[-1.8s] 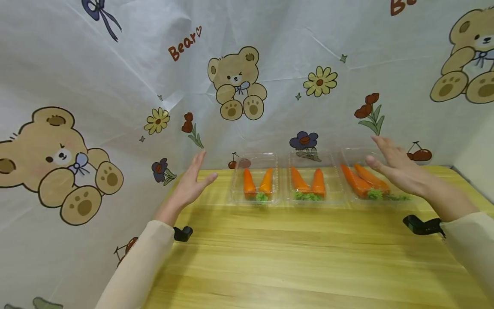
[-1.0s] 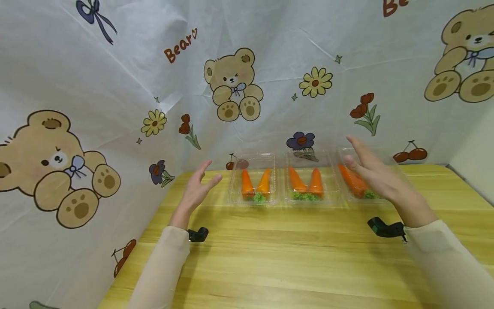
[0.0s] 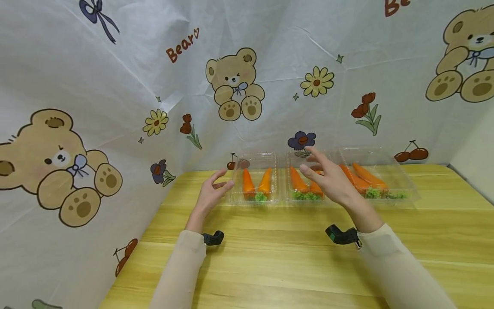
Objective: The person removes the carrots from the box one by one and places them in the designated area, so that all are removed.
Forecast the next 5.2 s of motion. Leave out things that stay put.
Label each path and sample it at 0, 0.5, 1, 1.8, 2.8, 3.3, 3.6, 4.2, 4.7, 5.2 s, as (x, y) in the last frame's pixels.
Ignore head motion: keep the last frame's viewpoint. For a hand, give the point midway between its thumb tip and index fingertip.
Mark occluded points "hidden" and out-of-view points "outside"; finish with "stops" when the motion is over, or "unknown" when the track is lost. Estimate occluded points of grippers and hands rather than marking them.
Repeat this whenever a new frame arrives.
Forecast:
clear plastic clamshell box: (255, 180) (255, 180) (255, 180) (251, 184) (241, 193) (237, 197) (234, 200) (229, 204) (223, 205) (218, 204)
orange toy carrot: (266, 183) (266, 183) (266, 183) (261, 185) (250, 191) (247, 193) (244, 196) (238, 199) (229, 201) (221, 200)
orange toy carrot: (249, 185) (249, 185) (249, 185) (243, 189) (235, 200) (231, 206) (229, 210) (225, 214) (221, 218) (216, 216)
left hand: (232, 177) (235, 177) (236, 179) (234, 185) (228, 199) (217, 195) (208, 193) (198, 193) (194, 199) (189, 197)
right hand: (307, 157) (285, 168) (275, 181) (274, 188) (267, 189) (266, 190) (264, 191) (259, 189) (256, 186) (250, 188)

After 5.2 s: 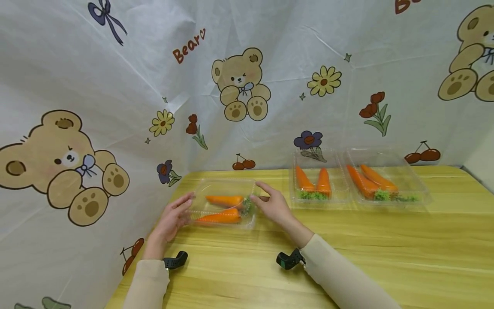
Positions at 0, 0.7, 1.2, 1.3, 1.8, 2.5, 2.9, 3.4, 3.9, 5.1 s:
left hand: (194, 197) (188, 204) (186, 213) stops
right hand: (255, 189) (252, 194) (252, 206) (252, 209) (252, 217) (252, 226) (251, 224) (251, 223) (251, 222) (249, 207)

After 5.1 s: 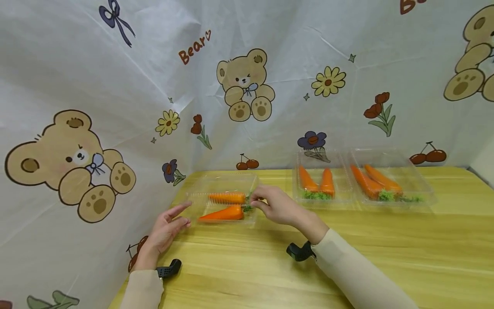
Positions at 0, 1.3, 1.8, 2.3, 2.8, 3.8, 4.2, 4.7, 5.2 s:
right hand: (253, 206) (258, 159) (263, 159) (263, 162) (257, 166) (237, 179) (236, 186) (234, 193) (234, 199)

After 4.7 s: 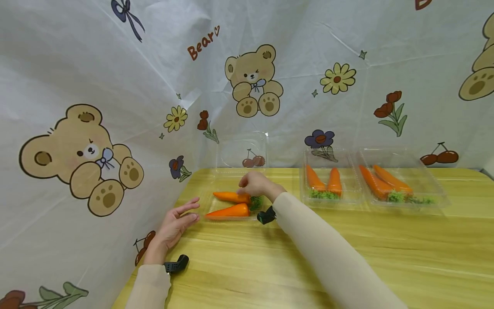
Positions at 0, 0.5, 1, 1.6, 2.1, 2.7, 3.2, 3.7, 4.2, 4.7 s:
orange toy carrot: (235, 197) (233, 197) (233, 198) (233, 190) (234, 181) (245, 182) (262, 192) (274, 199) (290, 204) (312, 213)
right hand: (241, 190) (240, 196) (239, 199) (238, 192) (238, 185) (249, 188) (266, 198) (279, 206) (296, 211) (316, 220)

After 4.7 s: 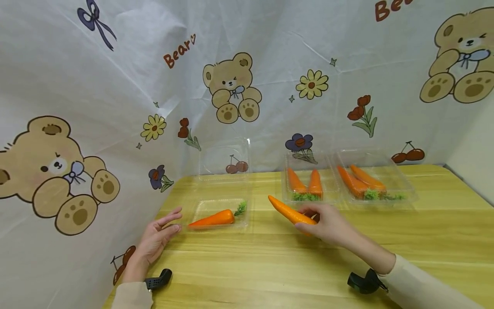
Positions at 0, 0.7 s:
orange toy carrot: (293, 215) (326, 214)
right hand: (298, 221) (332, 220)

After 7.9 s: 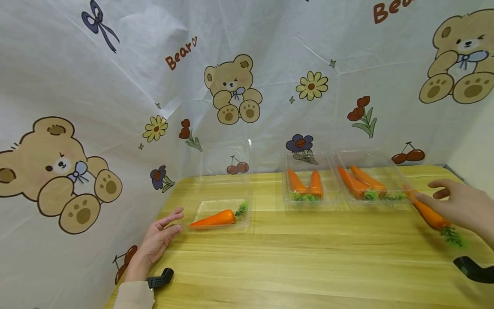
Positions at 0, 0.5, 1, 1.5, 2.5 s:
right hand: (432, 192) (382, 183) (348, 181) (316, 182) (267, 193)

